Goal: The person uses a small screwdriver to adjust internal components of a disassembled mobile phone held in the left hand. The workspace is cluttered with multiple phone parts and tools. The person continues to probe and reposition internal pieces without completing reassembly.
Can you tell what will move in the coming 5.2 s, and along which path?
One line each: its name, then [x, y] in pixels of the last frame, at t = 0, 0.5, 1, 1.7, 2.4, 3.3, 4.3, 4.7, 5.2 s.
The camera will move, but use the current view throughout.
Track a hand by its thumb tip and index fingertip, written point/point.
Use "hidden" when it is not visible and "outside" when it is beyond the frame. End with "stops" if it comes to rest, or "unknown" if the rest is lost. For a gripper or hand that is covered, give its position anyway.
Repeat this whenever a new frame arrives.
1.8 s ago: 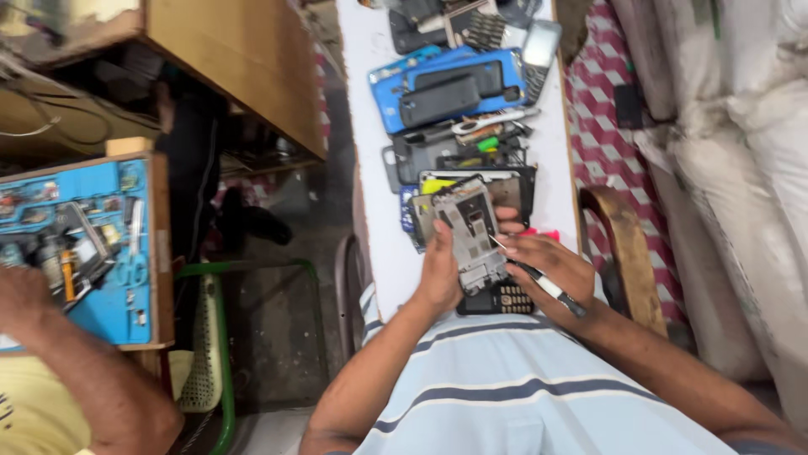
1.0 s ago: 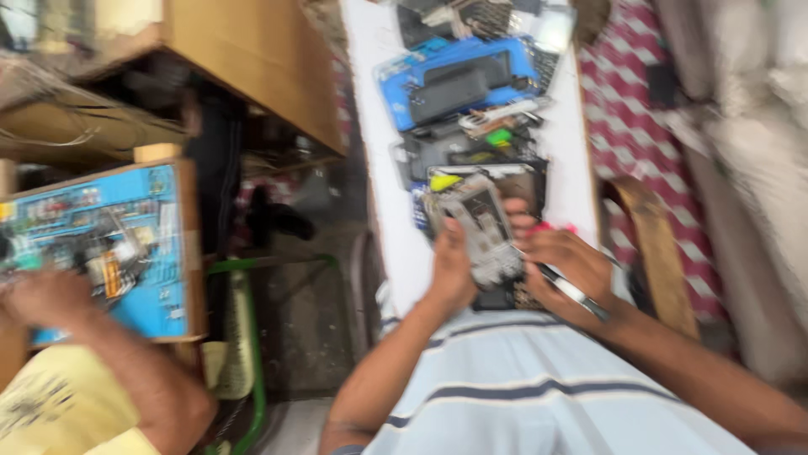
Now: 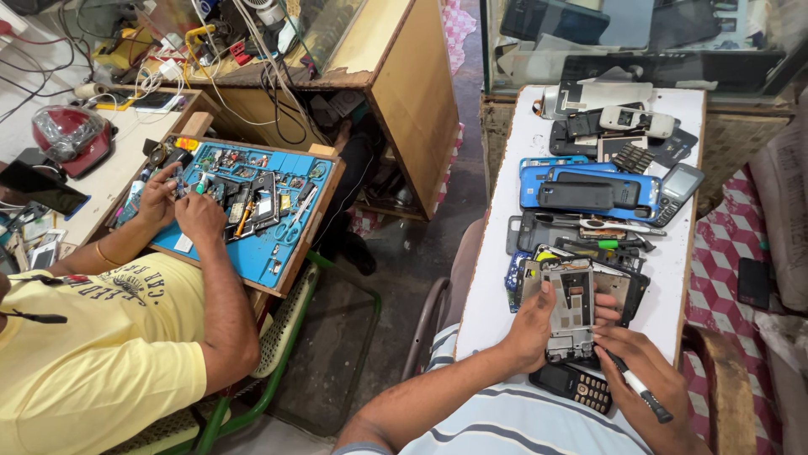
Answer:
right hand: [597, 355]/[599, 336] [597, 353]/[599, 335] [597, 359]/[603, 337] [590, 374]/[598, 337] [596, 360]/[603, 341] [601, 353]/[599, 333] stops

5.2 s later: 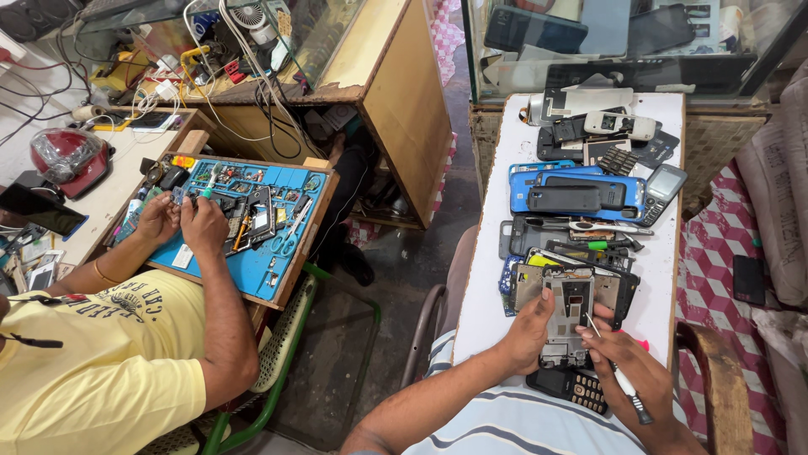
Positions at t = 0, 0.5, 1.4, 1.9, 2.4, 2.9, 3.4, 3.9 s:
right hand: [594, 350]/[589, 336] [593, 350]/[588, 335] [599, 355]/[606, 329] [586, 360]/[588, 344] [586, 355]/[588, 336] [593, 356]/[596, 339] [589, 355]/[594, 336] [588, 355]/[588, 336]

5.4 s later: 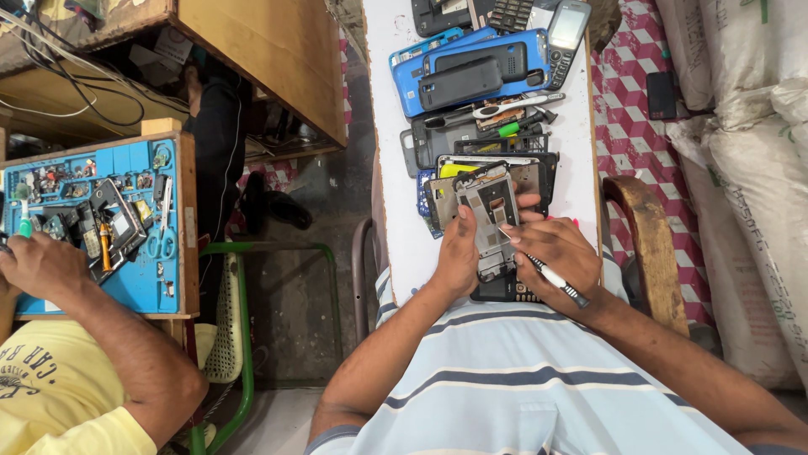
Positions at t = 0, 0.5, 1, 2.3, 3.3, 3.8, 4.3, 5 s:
white and black precision screwdriver: [550, 274] [545, 276] [540, 279] [532, 279] [537, 290] [555, 290] [564, 286] [548, 275]
left hand: [460, 208]/[516, 186] [463, 203]/[511, 195] [462, 200]/[513, 196] [460, 204]/[511, 195] [456, 203]/[516, 190] [459, 200]/[516, 193] [464, 200]/[517, 192] [480, 198]/[518, 196]
right hand: [516, 254]/[516, 239] [512, 253]/[509, 241] [508, 256]/[502, 245] [504, 257]/[492, 241] [511, 266]/[499, 246] [524, 293]/[511, 244] [534, 287]/[522, 242] [518, 252]/[517, 234]

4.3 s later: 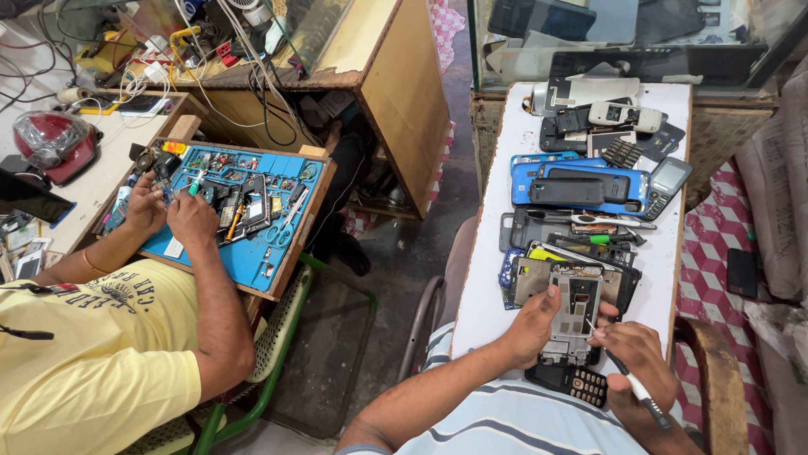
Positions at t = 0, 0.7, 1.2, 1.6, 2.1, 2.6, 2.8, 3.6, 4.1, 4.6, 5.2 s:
white and black precision screwdriver: [635, 384] [619, 372] stops
right hand: [606, 373]/[600, 334] [593, 344]/[597, 325] [593, 342]/[596, 323] [591, 346]/[594, 326] [587, 349]/[589, 329] [593, 344]/[594, 329] [592, 348]/[596, 330] [587, 353]/[589, 334] [585, 351]/[588, 334] [586, 350]/[589, 333] [581, 353]/[591, 331]

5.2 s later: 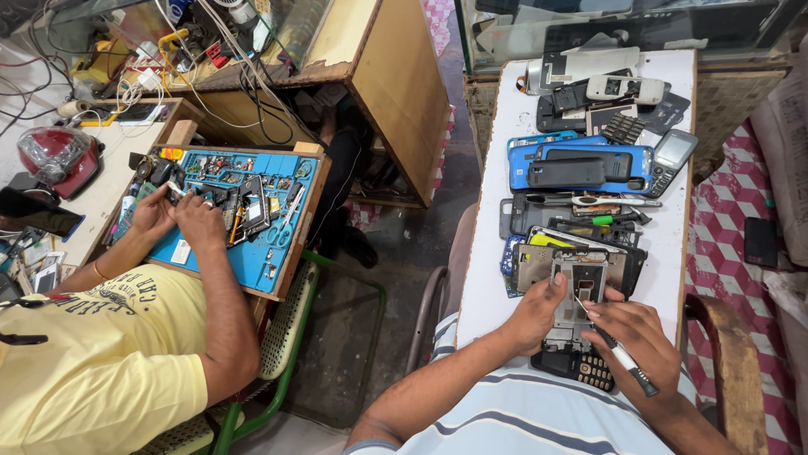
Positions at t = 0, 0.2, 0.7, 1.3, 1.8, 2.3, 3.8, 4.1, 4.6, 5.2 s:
white and black precision screwdriver: [621, 355] [622, 355] [627, 359] [625, 357] [627, 357] [626, 357] [637, 346] [639, 345] [643, 344] [647, 340]
right hand: [584, 337]/[593, 315] [587, 334]/[594, 313] [589, 333]/[594, 318] [587, 332]/[590, 318] [588, 331]/[591, 316] [588, 329]/[592, 317] [598, 323]/[606, 313] [601, 322]/[608, 312] [608, 324]/[611, 309] [612, 323]/[626, 299]

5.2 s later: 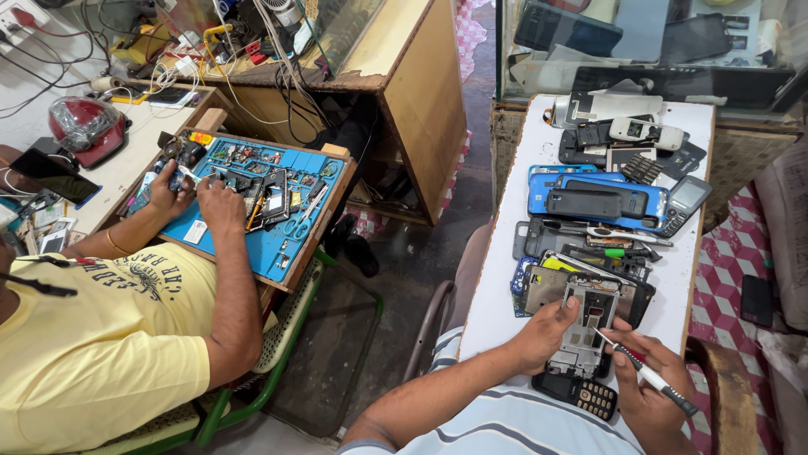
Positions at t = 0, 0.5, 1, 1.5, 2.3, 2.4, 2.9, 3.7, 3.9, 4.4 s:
white and black precision screwdriver: [651, 375] [653, 374] [656, 369] [704, 349] [659, 341] [654, 344] [654, 350] stops
left hand: [572, 296]/[597, 311] [573, 295]/[597, 311] [574, 293]/[601, 309] [559, 296]/[616, 325] [567, 297]/[602, 310] stops
right hand: [618, 355]/[633, 333] [620, 355]/[646, 329] [622, 353]/[645, 328] [663, 343]/[699, 327] [620, 323]/[629, 311] [621, 333]/[631, 316] [619, 336]/[637, 320] [616, 329]/[624, 316] stops

